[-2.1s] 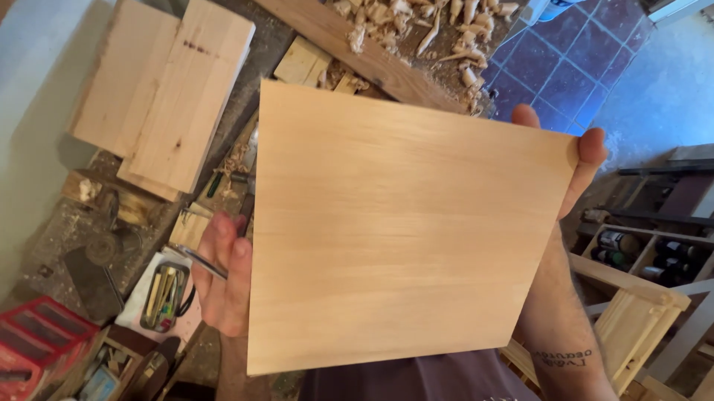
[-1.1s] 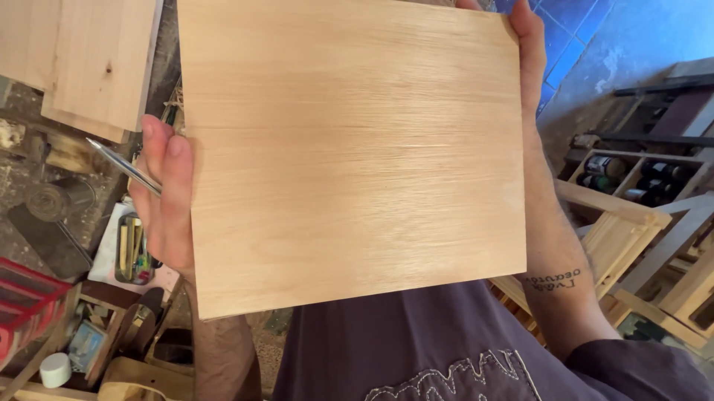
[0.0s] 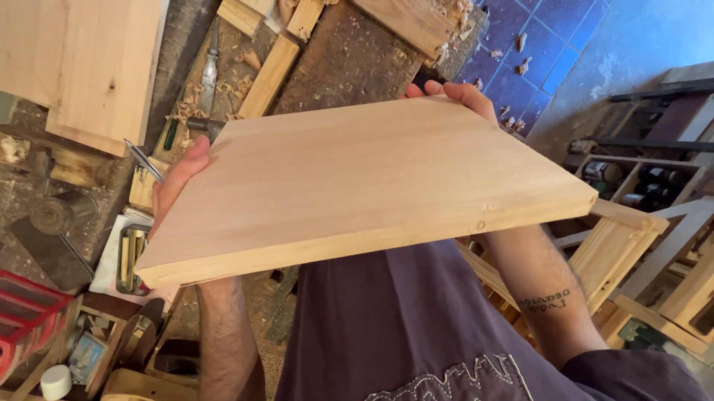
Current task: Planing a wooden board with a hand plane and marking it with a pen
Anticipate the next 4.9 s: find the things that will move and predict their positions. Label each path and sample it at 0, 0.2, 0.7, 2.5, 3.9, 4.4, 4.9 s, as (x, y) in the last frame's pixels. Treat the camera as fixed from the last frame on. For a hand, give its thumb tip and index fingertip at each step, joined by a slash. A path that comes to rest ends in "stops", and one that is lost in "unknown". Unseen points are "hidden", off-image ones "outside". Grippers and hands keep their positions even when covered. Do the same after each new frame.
plain pale wooden board: (357, 178) (356, 181) (301, 112) (248, 151) (359, 129) (373, 144) (331, 169)
clear ballpoint pen with blue cap: (148, 166) (146, 165) (163, 232) (77, 345) (133, 274) (153, 273) (224, 280)
left hand: (180, 176)/(202, 158) (167, 181)/(204, 166) (181, 172)/(181, 178) (157, 361)/(130, 359) (181, 252)/(174, 212) (202, 249)/(188, 218) (266, 268)/(259, 230)
right hand: (442, 89)/(424, 85) (445, 91)/(426, 88) (462, 117)/(429, 130) (478, 121)/(447, 136) (456, 142)/(461, 169) (439, 141)/(413, 141) (442, 211)/(474, 151)

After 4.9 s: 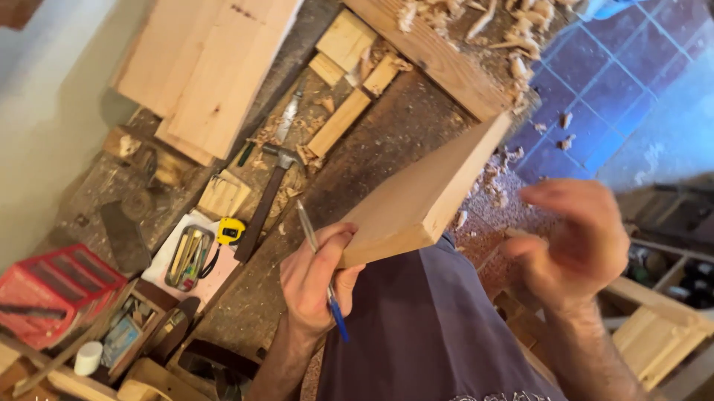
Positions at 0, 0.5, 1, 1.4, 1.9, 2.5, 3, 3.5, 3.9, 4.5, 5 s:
plain pale wooden board: (422, 198) (395, 215) (398, 220) (397, 216) (398, 212) (392, 208) (407, 212) (388, 227) (410, 208) (375, 246) (388, 203)
clear ballpoint pen with blue cap: (321, 271) (341, 274) (355, 272) (355, 267) (351, 261) (324, 252) (324, 246) (297, 262) (278, 295) (326, 294) (287, 258)
left hand: (359, 266)/(351, 237) (371, 274)/(365, 243) (372, 254)/(377, 258) (373, 248)/(378, 254) (368, 250)/(376, 248) (364, 263)/(349, 228) (354, 250)/(339, 220) (311, 246)/(312, 236) (304, 270)/(297, 272) (337, 282)/(329, 268) (302, 232)/(300, 222)
right hand: (510, 248)/(541, 205) (465, 239)/(460, 224) (469, 259)/(474, 257) (475, 270)/(484, 266) (465, 276)/(495, 281) (474, 221)/(480, 210) (498, 217)/(514, 199) (513, 267)/(526, 246) (541, 254)/(533, 211) (490, 238)/(477, 215) (493, 199)/(517, 181)

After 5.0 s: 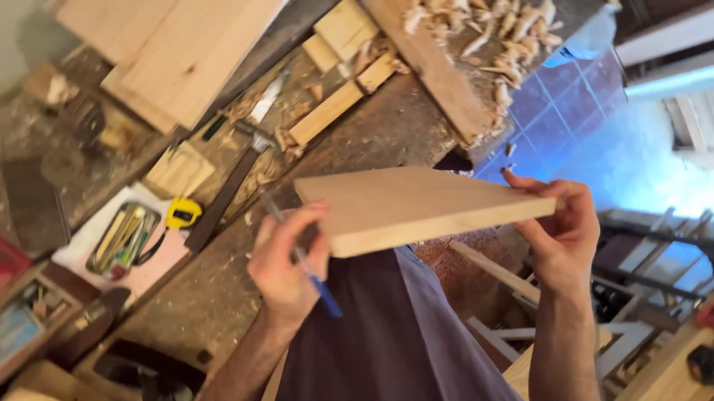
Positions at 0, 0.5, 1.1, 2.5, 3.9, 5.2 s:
plain pale wooden board: (418, 204) (394, 211) (325, 227) (361, 185) (360, 189) (371, 191)
clear ballpoint pen with blue cap: (300, 253) (282, 246) (243, 295) (352, 236) (317, 266) (353, 315)
left hand: (318, 225)/(323, 213) (309, 227)/(295, 207) (269, 266)/(249, 239) (377, 227)/(390, 209) (339, 232)/(340, 219) (369, 282)/(380, 284)
right hand: (518, 213)/(543, 199) (477, 237)/(503, 214) (371, 250)/(372, 184) (441, 224)/(433, 216) (443, 220)/(435, 221) (444, 193)/(435, 201)

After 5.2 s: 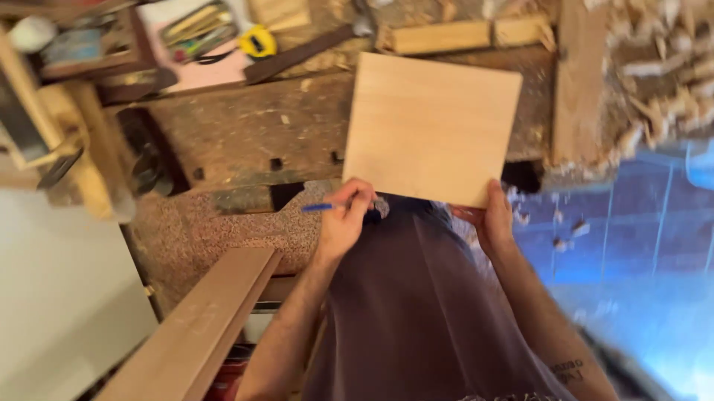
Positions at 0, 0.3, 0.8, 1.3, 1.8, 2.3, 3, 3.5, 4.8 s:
plain pale wooden board: (430, 128) (424, 143) (377, 157) stops
clear ballpoint pen with blue cap: (332, 206) (279, 292) outside outside outside outside outside outside (304, 186)
wooden board with dark streak: hidden hidden outside outside outside outside outside (297, 323) (470, 196)
left hand: (367, 190)/(375, 200) (300, 272)/(309, 279) outside outside outside outside outside outside (344, 170)/(340, 180)

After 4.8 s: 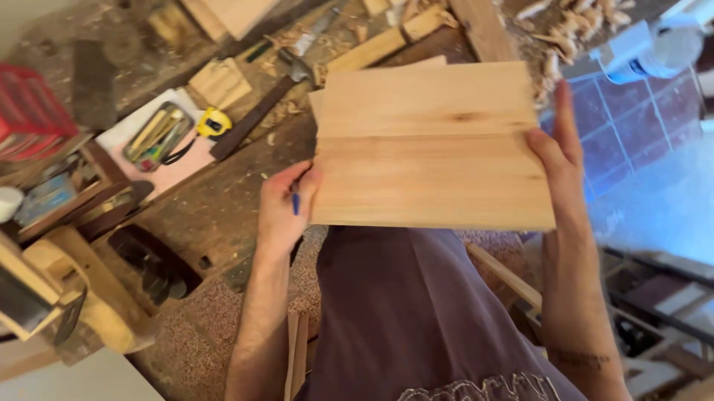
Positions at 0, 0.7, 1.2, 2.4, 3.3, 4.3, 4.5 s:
clear ballpoint pen with blue cap: (295, 198) (293, 189) (300, 190) (309, 171) (295, 155) (309, 148) (309, 151)
wooden board with dark streak: (430, 147) (426, 168) (431, 164) (431, 140) (415, 146) (443, 170) (445, 171)
left hand: (320, 170)/(321, 182) (315, 159)/(339, 150) (316, 157)/(335, 145) (338, 125)/(334, 137) (312, 124)/(317, 153) (324, 149)/(318, 170) (321, 149)/(316, 172)
right hand: (534, 133)/(562, 90) (500, 142)/(481, 144) (509, 140)/(480, 143) (530, 119)/(513, 130) (528, 116)/(511, 120) (527, 138)/(510, 147) (523, 139)/(514, 150)

